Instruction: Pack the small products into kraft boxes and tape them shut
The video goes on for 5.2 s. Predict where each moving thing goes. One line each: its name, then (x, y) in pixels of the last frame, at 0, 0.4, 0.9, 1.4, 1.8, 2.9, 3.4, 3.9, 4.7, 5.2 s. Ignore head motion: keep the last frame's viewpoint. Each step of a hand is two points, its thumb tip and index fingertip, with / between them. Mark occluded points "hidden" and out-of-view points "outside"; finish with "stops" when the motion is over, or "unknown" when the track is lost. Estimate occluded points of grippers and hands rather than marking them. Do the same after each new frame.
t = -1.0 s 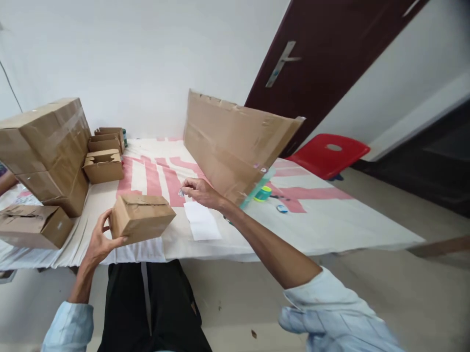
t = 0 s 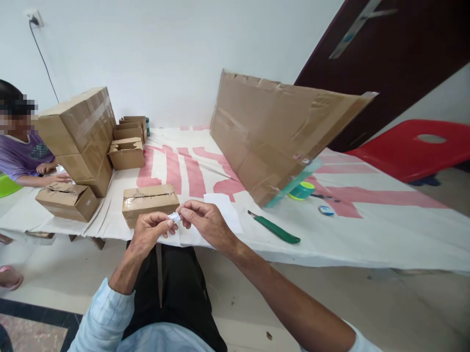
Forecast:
small white label sticker: (175, 217) (172, 219) (173, 220) (176, 218) (178, 219) (212, 206) (214, 208) (217, 197) (209, 193) (209, 192)
left hand: (177, 221)/(175, 226) (177, 222)/(172, 230) (174, 221)/(175, 230) (175, 222)/(179, 230) (177, 222)/(182, 228) (198, 228)/(190, 235) (216, 205)/(208, 219) (217, 227)/(217, 230) (217, 231)/(216, 235) (217, 219)/(214, 224)
right hand: (177, 210)/(178, 218) (175, 219)/(177, 223) (174, 219)/(179, 225) (177, 217)/(180, 226) (179, 219)/(182, 225) (213, 206)/(214, 212) (218, 207)/(218, 213) (220, 196)/(220, 200) (211, 193)/(211, 195) (210, 195)/(210, 190)

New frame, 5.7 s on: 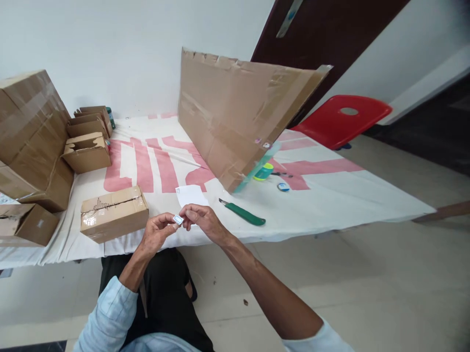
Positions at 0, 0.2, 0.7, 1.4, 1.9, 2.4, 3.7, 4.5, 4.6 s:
small white label sticker: (178, 220) (178, 220) (181, 221) (180, 225) (178, 220) (175, 225) (181, 231) stops
left hand: (183, 224)/(180, 224) (182, 225)/(181, 225) (178, 218)/(181, 227) (179, 217)/(179, 226) (175, 218)/(179, 229) (176, 222)/(174, 223) (184, 230)/(185, 237) (180, 224)/(175, 224) (183, 226)/(177, 223)
right hand: (185, 211)/(179, 218) (185, 216)/(183, 222) (183, 219)/(182, 223) (180, 225)/(184, 227) (179, 223)/(183, 228) (175, 229)/(176, 228) (180, 228)/(184, 235) (188, 235)/(192, 240) (191, 244)/(197, 247)

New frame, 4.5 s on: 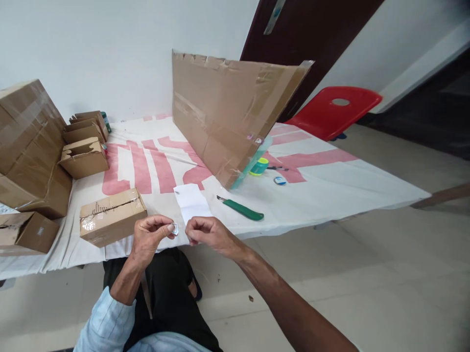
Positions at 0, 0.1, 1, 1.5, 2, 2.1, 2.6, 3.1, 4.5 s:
small kraft box: (112, 217) (112, 217) (112, 217) (112, 217) (112, 217) (112, 217) (112, 217) (112, 217) (118, 233)
small white label sticker: (175, 229) (178, 230) (183, 189) (182, 190) (182, 189) (181, 189) (181, 189) (182, 188) (176, 198)
left hand: (177, 225)/(172, 224) (180, 227)/(174, 224) (180, 239)/(182, 236) (179, 217)/(185, 215) (180, 207)/(183, 207) (180, 206)/(183, 205) (180, 206)/(183, 202) (180, 206)/(182, 201) (96, 250)/(85, 228)
right hand: (186, 235)/(191, 239) (190, 244)/(196, 246) (183, 188)/(185, 191) (182, 190)/(183, 190) (183, 190)/(182, 193) (183, 190)/(182, 193) (185, 191)/(181, 192) (186, 190)/(182, 190) (170, 218)/(167, 213)

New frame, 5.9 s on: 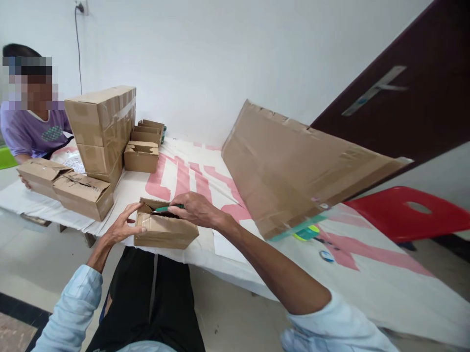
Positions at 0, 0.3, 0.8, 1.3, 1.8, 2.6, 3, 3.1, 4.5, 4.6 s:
green utility knife: (173, 207) (199, 211) (270, 258) stops
left hand: (145, 229)/(145, 205) (144, 225)/(145, 203) (144, 222)/(145, 202) (141, 208)/(143, 205) (143, 216)/(144, 207) (152, 225)/(145, 196) (154, 221)/(148, 205) (155, 220)/(150, 205) (155, 214)/(158, 192) (155, 214)/(158, 193)
right hand: (169, 208)/(170, 215) (193, 209)/(203, 218) (264, 257)/(265, 256) (180, 219)/(175, 216) (155, 219)/(150, 218) (160, 248)/(152, 245) (180, 219)/(180, 212) (183, 220)/(182, 214) unknown

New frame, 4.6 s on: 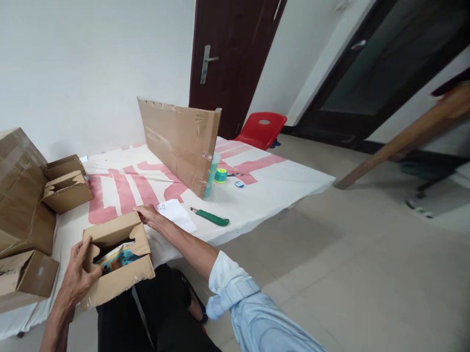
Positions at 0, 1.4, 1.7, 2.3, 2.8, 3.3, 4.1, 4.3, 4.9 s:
strip of clear tape: hidden (140, 209) (142, 208) (161, 200) (213, 191) (204, 192) (215, 246) (222, 277) (210, 284)
left hand: (98, 261)/(93, 236) (103, 260)/(98, 234) (104, 261)/(99, 234) (98, 262)/(91, 236) (99, 256)/(90, 234) (100, 254)/(90, 234) (209, 257)/(213, 249) (220, 265)/(219, 267) (214, 267)/(206, 280)
right hand: (131, 205)/(131, 206) (138, 204)/(141, 210) (140, 203)/(142, 209) (163, 193)/(164, 199) (213, 188)/(215, 196) (204, 188)/(206, 196) (206, 256)/(173, 251) (211, 267)/(186, 266) (211, 272)/(181, 271)

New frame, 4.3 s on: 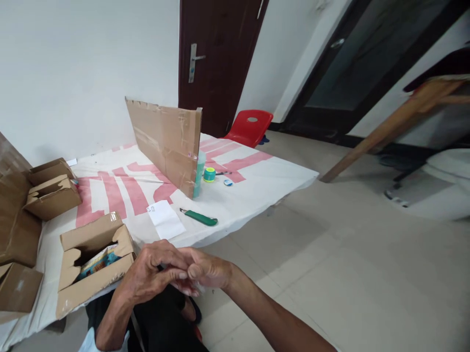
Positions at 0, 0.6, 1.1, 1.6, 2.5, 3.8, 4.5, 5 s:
strip of clear tape: (199, 286) (190, 293) hidden hidden hidden (194, 188) (194, 184) hidden
left hand: (196, 275)/(197, 276) (193, 276)/(186, 289) (183, 287)/(174, 290) (168, 293)/(171, 292) (190, 271)/(191, 263) (198, 182)/(192, 186) (198, 178)/(192, 182) (192, 184)/(190, 186)
right hand: (188, 277)/(167, 276) (190, 281)/(163, 280) (172, 278)/(166, 275) (173, 284)/(171, 276) (191, 264)/(186, 268) (233, 224)/(229, 231) (233, 222)/(229, 230) (232, 217)/(229, 224)

